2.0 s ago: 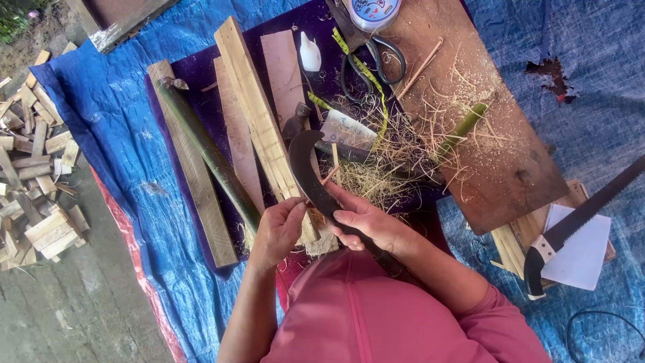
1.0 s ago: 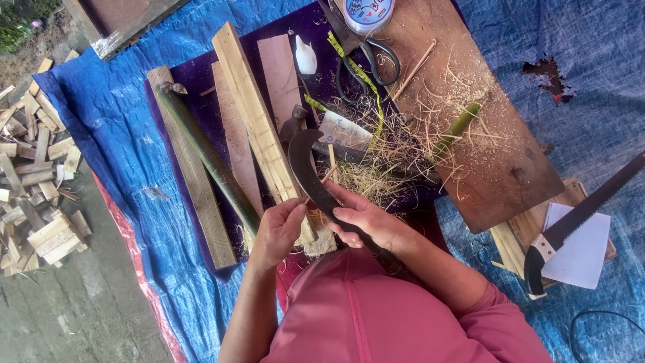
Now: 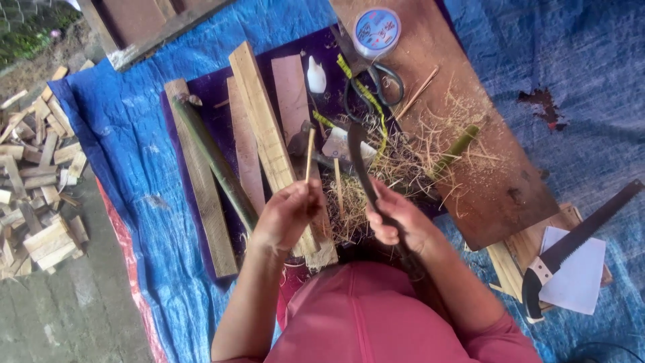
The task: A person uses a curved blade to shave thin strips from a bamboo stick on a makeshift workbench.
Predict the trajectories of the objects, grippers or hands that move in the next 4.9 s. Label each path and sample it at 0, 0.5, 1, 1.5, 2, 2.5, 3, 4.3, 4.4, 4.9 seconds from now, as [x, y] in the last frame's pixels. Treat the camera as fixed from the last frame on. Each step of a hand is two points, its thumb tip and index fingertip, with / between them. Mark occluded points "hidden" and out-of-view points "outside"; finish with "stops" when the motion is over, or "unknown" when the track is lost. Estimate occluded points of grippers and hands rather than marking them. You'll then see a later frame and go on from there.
curved billhook blade: [374, 202] [421, 192] [403, 197] [480, 191] [485, 191] [401, 199] [346, 217] [367, 207] [322, 228] [321, 236]
thin bamboo stick: [309, 161] [353, 126] [356, 130] [374, 129] [410, 100] [411, 160] [331, 192] [312, 206] [315, 213] [315, 217]
left hand: [305, 189]/[320, 187] [363, 147]/[373, 140] [379, 150]/[383, 152] [367, 157]/[374, 157] [403, 127]/[404, 117] [390, 171]/[390, 177] [335, 193]/[342, 192] [291, 222]/[304, 237] [305, 221]/[313, 240] [306, 227]/[312, 238]
right hand: [376, 200]/[361, 177] [427, 196]/[415, 175] [405, 203]/[404, 159] [482, 177]/[485, 141] [488, 182]/[479, 153] [404, 201]/[404, 160] [353, 218]/[338, 185] [370, 199]/[355, 167] [329, 232]/[310, 207] [326, 237]/[306, 206]

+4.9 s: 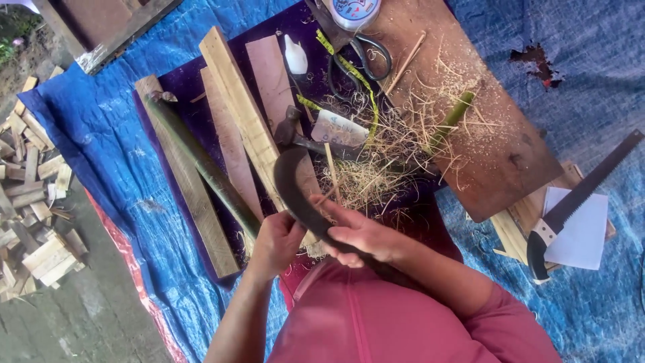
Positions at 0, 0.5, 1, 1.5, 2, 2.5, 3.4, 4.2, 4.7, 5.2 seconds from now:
curved billhook blade: [322, 228] [322, 225] [314, 229] [314, 235] [317, 233] [358, 200] [326, 226] [328, 209] [341, 210] [334, 218]
thin bamboo stick: [314, 208] [311, 200] [308, 206] [306, 212] [310, 208] [305, 215] [310, 210] [318, 204] [322, 201] [326, 200]
left hand: [306, 219]/[313, 230] [300, 220]/[309, 229] [293, 225]/[305, 234] [290, 226]/[305, 230] [295, 225]/[309, 229] [284, 233]/[299, 228] [291, 229]/[305, 222] unknown
right hand: [328, 228]/[303, 198] [329, 230]/[305, 195] [318, 238]/[297, 200] [324, 237]/[301, 208] [326, 243]/[304, 205] [355, 206]/[334, 173] [328, 235]/[304, 210] [335, 222]/[316, 189] [345, 213]/[327, 193] [340, 223]/[321, 192]

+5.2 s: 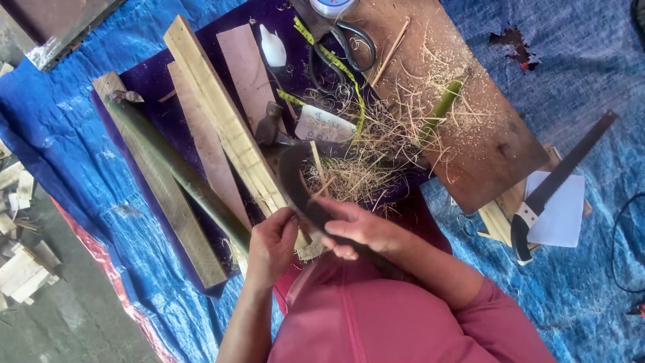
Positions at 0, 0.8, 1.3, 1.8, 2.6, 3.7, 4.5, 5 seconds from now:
curved billhook blade: [321, 219] [341, 213] [340, 212] [336, 219] [380, 190] [359, 203] [320, 239] [336, 216]
thin bamboo stick: [311, 200] [301, 205] [300, 206] [315, 214] [290, 226] [328, 211] [316, 209] [302, 208]
left hand: [296, 217]/[308, 217] [288, 222]/[299, 213] [291, 222]/[303, 216] [301, 220]/[320, 220] [284, 240]/[297, 242] [321, 221]/[329, 221] [305, 229]/[312, 246] [286, 233]/[298, 238]
right hand: [327, 223]/[306, 191] [339, 214]/[319, 176] [341, 214]/[320, 174] [337, 226]/[314, 202] [373, 194]/[354, 156] [363, 213]/[342, 175] [327, 243]/[300, 203] [345, 219]/[320, 182]

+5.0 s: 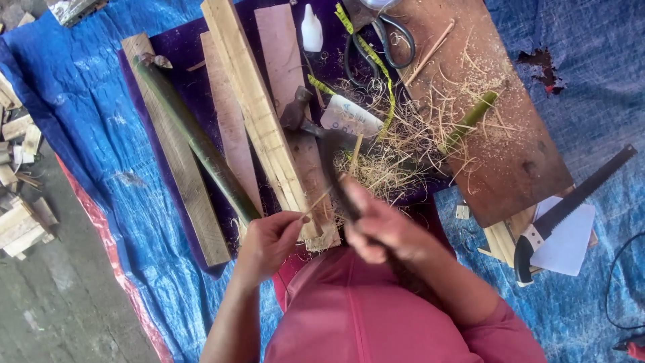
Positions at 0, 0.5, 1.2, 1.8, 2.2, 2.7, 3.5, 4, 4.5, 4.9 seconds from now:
curved billhook blade: [353, 214] [384, 191] [332, 226] [328, 236] [369, 204] [373, 200] [330, 233] [394, 186] [352, 214] [349, 222]
thin bamboo stick: [317, 202] [295, 207] [322, 201] [323, 213] [316, 204] [313, 214] [326, 204] [310, 215] [322, 214] [331, 199]
left hand: [299, 224]/[310, 231] [277, 234]/[293, 229] [295, 228]/[314, 225] [305, 226]/[325, 218] [293, 235]/[312, 218] [288, 240]/[303, 221] [303, 225]/[318, 218] [285, 238]/[300, 229] [303, 227]/[319, 231] [305, 217]/[326, 225]
right hand: [362, 218]/[340, 178] [381, 194]/[366, 158] [338, 232]/[319, 187] [333, 243]/[318, 196] [367, 212]/[353, 173] [369, 207]/[349, 171] [339, 240]/[324, 190] [388, 191]/[374, 156] [359, 219]/[336, 195] [353, 233]/[356, 172]

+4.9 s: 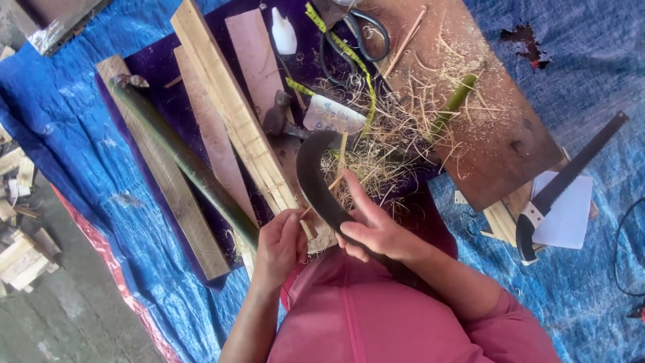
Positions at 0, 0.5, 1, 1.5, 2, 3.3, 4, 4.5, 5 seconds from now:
curved billhook blade: [339, 220] [328, 230] [322, 233] [317, 234] [312, 242] [332, 221] [322, 236] [354, 205] [362, 195]
thin bamboo stick: [319, 199] [317, 211] [312, 198] [309, 205] [312, 206] [313, 212] [313, 207] [304, 217] [297, 225]
left hand: [295, 219]/[317, 225] [298, 233]/[313, 233] [290, 226]/[307, 231] [288, 232]/[309, 224] [292, 229]/[309, 243] [294, 237]/[313, 229] [298, 230]/[314, 216] [287, 250]/[301, 226] [279, 258]/[291, 235]
right hand: [344, 231]/[341, 169] [333, 235]/[310, 222] [331, 241]/[309, 196] [323, 241]/[297, 204] [319, 247]/[295, 203] [332, 229]/[308, 204] [328, 247]/[308, 197] [354, 215]/[333, 173] [359, 204]/[337, 170]

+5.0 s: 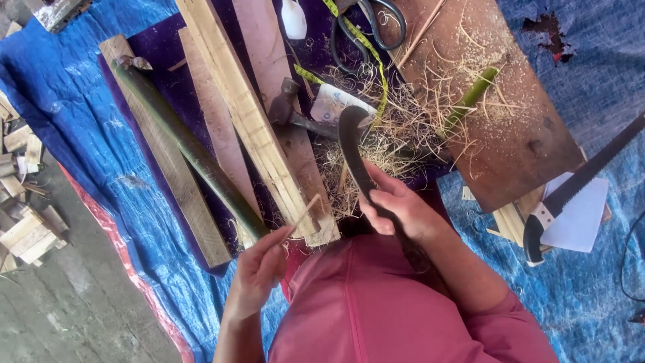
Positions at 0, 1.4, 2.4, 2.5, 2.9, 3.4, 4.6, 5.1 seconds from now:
curved billhook blade: [369, 192] [357, 199] [341, 218] [333, 224] [324, 229] [324, 231] [368, 194] [345, 220]
thin bamboo stick: [300, 218] [303, 204] [315, 214] [317, 207] [314, 206] [312, 204] [313, 223] [319, 218]
left hand: [281, 250]/[294, 227] [283, 235]/[295, 216] [301, 234]/[322, 231] [300, 231]/[321, 230] [297, 231]/[316, 226] [297, 229]/[313, 222] [294, 242]/[314, 251] [311, 230]/[330, 235]
right hand: [366, 201]/[344, 164] [356, 209]/[339, 163] [338, 228]/[319, 191] [334, 233]/[314, 193] [333, 235]/[308, 204] [330, 237]/[309, 195] [367, 206]/[350, 165] [347, 234]/[337, 176]

